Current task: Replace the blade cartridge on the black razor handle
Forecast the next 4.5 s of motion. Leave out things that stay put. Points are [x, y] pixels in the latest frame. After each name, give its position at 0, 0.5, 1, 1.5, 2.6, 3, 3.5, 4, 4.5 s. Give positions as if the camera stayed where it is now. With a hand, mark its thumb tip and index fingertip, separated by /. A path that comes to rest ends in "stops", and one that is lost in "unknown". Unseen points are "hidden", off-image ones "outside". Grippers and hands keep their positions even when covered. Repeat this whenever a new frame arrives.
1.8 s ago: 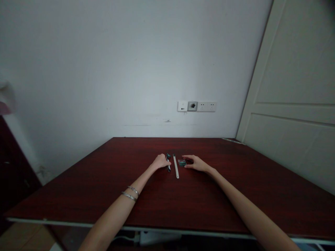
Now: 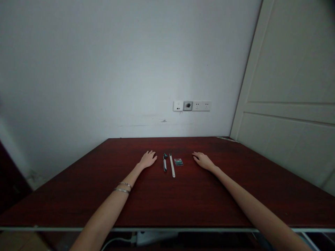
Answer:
black and silver razor handle: [165, 164] [165, 164] [165, 164] [165, 163] [173, 154] [175, 155] [175, 159] [174, 161] [175, 162]
dark razor blade cartridge: [165, 155] [165, 155] [165, 156] [165, 155] [175, 142] [174, 143] [169, 149] [168, 151] [168, 152]
left hand: [157, 157]/[155, 153] [159, 155]/[157, 154] [168, 163]/[163, 164] [166, 163]/[163, 163] [172, 151]/[171, 156] [164, 140]/[167, 143] [162, 142]/[170, 144] [164, 144]/[174, 145] [165, 145]/[174, 146]
right hand: [194, 157]/[191, 154] [194, 158]/[191, 155] [194, 158]/[191, 155] [194, 157]/[191, 153] [173, 148]/[172, 151] [172, 148]/[174, 152] [174, 149]/[172, 157] [171, 151]/[171, 160] [171, 152]/[171, 161]

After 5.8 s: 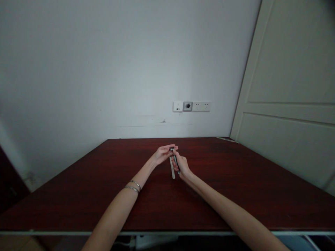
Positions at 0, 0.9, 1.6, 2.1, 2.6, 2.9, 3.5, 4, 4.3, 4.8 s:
black and silver razor handle: [176, 160] [177, 156] [178, 156] [178, 152] [175, 152] [174, 152] [166, 147] [165, 147] [165, 150] [167, 150]
dark razor blade cartridge: [171, 149] [159, 154] [159, 157] [160, 159] [160, 159] [160, 159] [160, 159] [160, 159] hidden hidden
white toothbrush: [172, 168] [172, 168] [172, 168] [172, 168] [172, 168] [172, 168] [171, 161] [176, 152] [181, 135] [180, 142]
left hand: [170, 150]/[174, 146] [162, 158]/[162, 147] [162, 162]/[162, 151] [165, 150]/[166, 149] [176, 160]/[176, 157] [175, 156]/[176, 155] [168, 150]/[168, 150] [167, 150]/[167, 149] [167, 153]/[167, 150] [168, 154]/[169, 151]
right hand: [174, 151]/[173, 160] [178, 148]/[176, 153] [177, 151]/[177, 153] [177, 148]/[177, 147] [174, 150]/[177, 149] [174, 150]/[177, 148] [170, 168]/[171, 164] [181, 156]/[177, 150] [194, 144]/[185, 135] [194, 145]/[183, 140]

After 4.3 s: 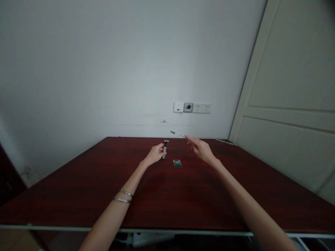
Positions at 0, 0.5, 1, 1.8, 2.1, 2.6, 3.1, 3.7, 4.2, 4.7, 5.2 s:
white toothbrush: [183, 136] [181, 142] [183, 142] [185, 144] [180, 144] [184, 143] [184, 145] [178, 145] [181, 146] [184, 147] [184, 144]
right hand: [194, 145]/[185, 136] [194, 145]/[184, 141] [197, 146]/[186, 141] [197, 147]/[187, 142] [193, 148]/[183, 143] [195, 148]/[186, 142] [194, 149]/[185, 143] [192, 150]/[183, 144] [193, 150]/[184, 145] stops

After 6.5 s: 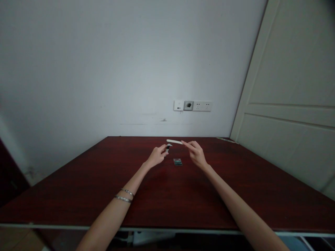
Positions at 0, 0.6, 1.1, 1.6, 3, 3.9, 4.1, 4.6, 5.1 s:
right hand: [191, 148]/[183, 141] [192, 149]/[183, 143] [195, 148]/[186, 142] [183, 142]/[179, 137] [185, 146]/[181, 141] [187, 145]/[183, 140] stops

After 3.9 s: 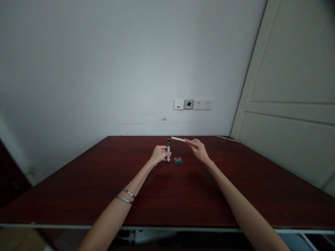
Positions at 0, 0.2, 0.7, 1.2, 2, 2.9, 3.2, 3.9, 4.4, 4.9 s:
white toothbrush: [182, 140] [178, 141] [180, 140] [183, 140] [186, 137] [175, 142] [175, 142] [178, 138] [177, 142] [177, 143]
right hand: [188, 144]/[184, 139] [187, 145]/[182, 140] [187, 145]/[183, 140] [189, 144]/[185, 139] [192, 142]/[188, 137] [185, 152]/[178, 142] [185, 152]/[179, 142] [186, 150]/[180, 141] stops

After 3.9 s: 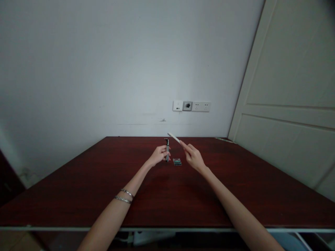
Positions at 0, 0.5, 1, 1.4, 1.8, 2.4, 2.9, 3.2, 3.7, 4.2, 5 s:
white toothbrush: [177, 139] [176, 143] [176, 145] [176, 141] [175, 143] [182, 140] [175, 145] [175, 150] [175, 148] [175, 153] [175, 152]
left hand: [170, 153]/[171, 150] [169, 154]/[170, 151] [168, 154]/[169, 151] [166, 153]/[165, 151] [166, 152]/[163, 150] [167, 151]/[164, 149] [168, 152]/[168, 149] stops
right hand: [185, 152]/[179, 143] [185, 151]/[180, 144] [186, 151]/[180, 145] [183, 149]/[179, 142] [183, 150]/[178, 143] [187, 147]/[184, 141] [177, 151]/[176, 154] [177, 155]/[176, 159] [175, 156]/[174, 161] stops

